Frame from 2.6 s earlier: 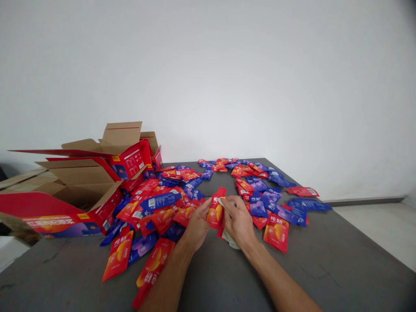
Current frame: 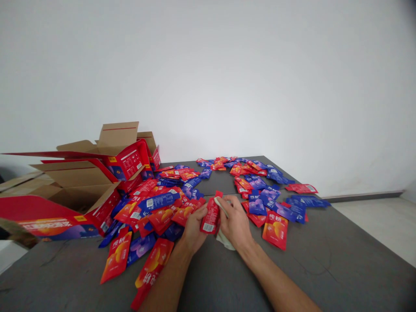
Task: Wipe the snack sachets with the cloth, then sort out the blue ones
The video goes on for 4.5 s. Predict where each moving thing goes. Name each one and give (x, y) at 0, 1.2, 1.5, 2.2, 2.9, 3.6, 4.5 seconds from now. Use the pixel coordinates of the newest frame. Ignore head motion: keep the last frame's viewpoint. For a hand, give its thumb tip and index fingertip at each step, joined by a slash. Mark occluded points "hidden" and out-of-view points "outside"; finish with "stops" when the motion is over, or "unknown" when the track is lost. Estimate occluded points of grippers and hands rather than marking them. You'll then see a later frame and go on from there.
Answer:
pale green cloth: (224, 238) (238, 244) (237, 247) (225, 249) (206, 225) (219, 242) (221, 252)
red snack sachet: (211, 215) (202, 205) (195, 211) stops
red snack sachet: hidden (223, 219) (221, 219) (210, 214) (209, 208) (206, 214) (206, 212)
left hand: (210, 208)/(216, 204) (205, 218)/(209, 206) (211, 218)/(218, 214) (211, 223)/(212, 202) (204, 201)/(207, 196) (203, 204)/(200, 196) (206, 203)/(209, 198)
right hand: (223, 209)/(215, 200) (235, 217)/(228, 211) (230, 222)/(225, 218) (215, 219)/(205, 215) (212, 228)/(198, 223) (216, 213)/(206, 205) (210, 229)/(199, 228)

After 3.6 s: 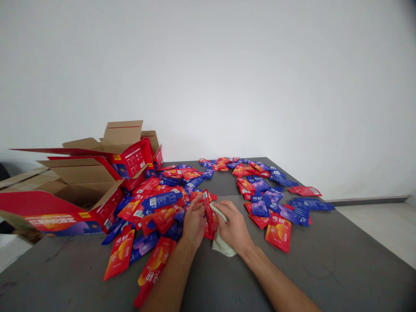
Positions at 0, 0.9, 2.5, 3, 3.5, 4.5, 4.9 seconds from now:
pale green cloth: (222, 243) (224, 253) (296, 244) (270, 248) (243, 233) (220, 215) (220, 219)
red snack sachet: (209, 214) (209, 212) (208, 224) (208, 224) hidden hidden hidden
blue snack sachet: (260, 208) (260, 208) (258, 204) (236, 207) (219, 206) (219, 204) (216, 202)
red snack sachet: (278, 232) (278, 232) (287, 230) (253, 225) stops
red snack sachet: (258, 219) (258, 219) (247, 210) (238, 217) (228, 224) stops
blue snack sachet: hidden hidden hidden (254, 207) (265, 215) stops
left hand: (206, 204)/(203, 196) (209, 203)/(212, 198) (283, 241)/(270, 210) (241, 222)/(239, 219) (216, 214)/(215, 205) (217, 229)/(219, 195) (214, 218)/(216, 194)
right hand: (220, 213)/(210, 205) (213, 229)/(202, 228) (282, 215)/(282, 202) (254, 218)/(254, 203) (233, 205)/(231, 202) (225, 222)/(211, 211) (224, 220)/(212, 210)

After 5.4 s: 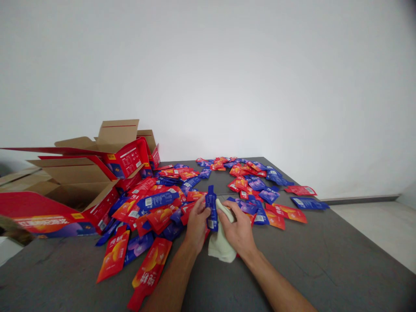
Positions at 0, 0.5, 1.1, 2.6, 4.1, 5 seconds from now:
pale green cloth: (221, 243) (223, 248) (209, 230) (239, 248) (228, 243) (224, 249)
blue snack sachet: (211, 210) (211, 212) (206, 208) (182, 239) stops
red snack sachet: hidden hidden hidden (223, 220) (214, 209) (210, 213)
left hand: (212, 209)/(207, 196) (210, 203)/(213, 203) (205, 200)/(213, 201) (219, 213)/(219, 221) (215, 209)/(213, 197) (209, 202)/(216, 205)
right hand: (221, 211)/(220, 206) (218, 215)/(210, 208) (211, 231)/(199, 226) (232, 215)/(225, 210) (228, 210)/(222, 200) (220, 216)/(212, 208)

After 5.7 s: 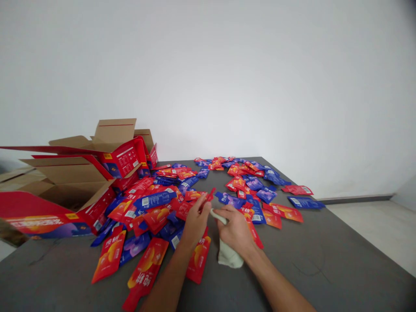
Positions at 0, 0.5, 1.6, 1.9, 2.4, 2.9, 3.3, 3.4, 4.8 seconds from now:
pale green cloth: (229, 251) (244, 248) (231, 249) (231, 241) (215, 223) (223, 245) (227, 242) (230, 235) (244, 253)
red snack sachet: (254, 234) (254, 234) (254, 234) (254, 234) (254, 234) (254, 234) (254, 234) (254, 234) (231, 220)
red snack sachet: (205, 203) (185, 214) (185, 214) (185, 214) (185, 214) (185, 214) (185, 214) (185, 214) hidden
red snack sachet: hidden (228, 220) (215, 212) (217, 216) (211, 201) (210, 208) (212, 216) (215, 217) (191, 215)
left hand: (210, 202)/(210, 196) (207, 212)/(210, 207) (216, 227)/(218, 199) (217, 230)/(220, 198) (211, 212)/(209, 195) (210, 205)/(208, 198) (212, 207)/(214, 202) (214, 208)/(217, 203) (225, 225)/(223, 224)
right hand: (221, 220)/(211, 213) (241, 216)/(237, 211) (221, 216)/(212, 209) (227, 211)/(218, 201) (219, 223)/(207, 218) (218, 214)/(212, 205) (225, 210)/(217, 201) (229, 207)/(222, 198) (234, 221)/(233, 218)

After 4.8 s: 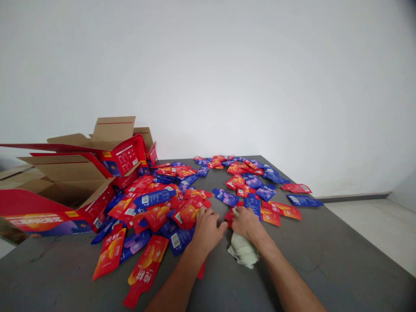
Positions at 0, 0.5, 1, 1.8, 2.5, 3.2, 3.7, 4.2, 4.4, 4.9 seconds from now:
pale green cloth: (243, 250) (228, 239) (226, 248) (212, 232) (217, 244) (208, 227) (232, 241) (231, 245) (230, 242) (224, 246)
red snack sachet: (230, 218) (218, 208) (210, 205) (209, 206) (211, 203) (210, 206) (199, 201) (191, 207) (191, 207) hidden
red snack sachet: hidden hidden (236, 210) (236, 210) (236, 210) (236, 210) (223, 216) (218, 221) (215, 214) (212, 205)
left hand: (224, 222)/(223, 222) (220, 215)/(221, 203) (206, 201)/(209, 198) (211, 208)/(208, 195) (207, 202)/(206, 194) (205, 201)/(206, 195) (204, 207)/(208, 199) (221, 227)/(224, 213) (214, 222)/(218, 204) (212, 221)/(213, 195)
right hand: (234, 219)/(232, 216) (224, 208)/(224, 204) (213, 217)/(209, 214) (219, 235)/(204, 236) (212, 215)/(207, 207) (212, 226)/(201, 227) (230, 211)/(227, 204) (226, 216)/(220, 216) (224, 212)/(222, 206) (213, 220)/(203, 216)

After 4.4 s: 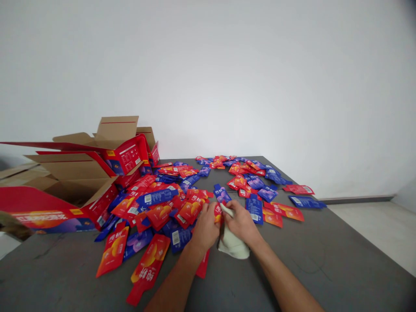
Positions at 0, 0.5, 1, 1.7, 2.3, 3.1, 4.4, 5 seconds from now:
pale green cloth: (233, 243) (226, 246) (226, 246) (223, 246) (227, 242) (230, 241) (231, 251) (233, 230)
red snack sachet: (218, 214) (215, 205) (213, 204) (209, 208) (214, 217) (197, 200) stops
blue snack sachet: (222, 195) (222, 195) (222, 195) (222, 195) (222, 195) (221, 195) (213, 204) (221, 211)
left hand: (217, 222)/(220, 204) (214, 221)/(215, 195) (211, 219)/(212, 194) (209, 202)/(209, 196) (214, 204)/(217, 204) (201, 213)/(208, 203) (215, 213)/(217, 202) (220, 228)/(226, 199)
right hand: (227, 213)/(224, 206) (216, 220)/(206, 216) (219, 222)/(207, 216) (218, 217)/(211, 209) (223, 215)/(213, 206) (228, 215)/(222, 201) (224, 221)/(213, 213) (234, 204)/(228, 193)

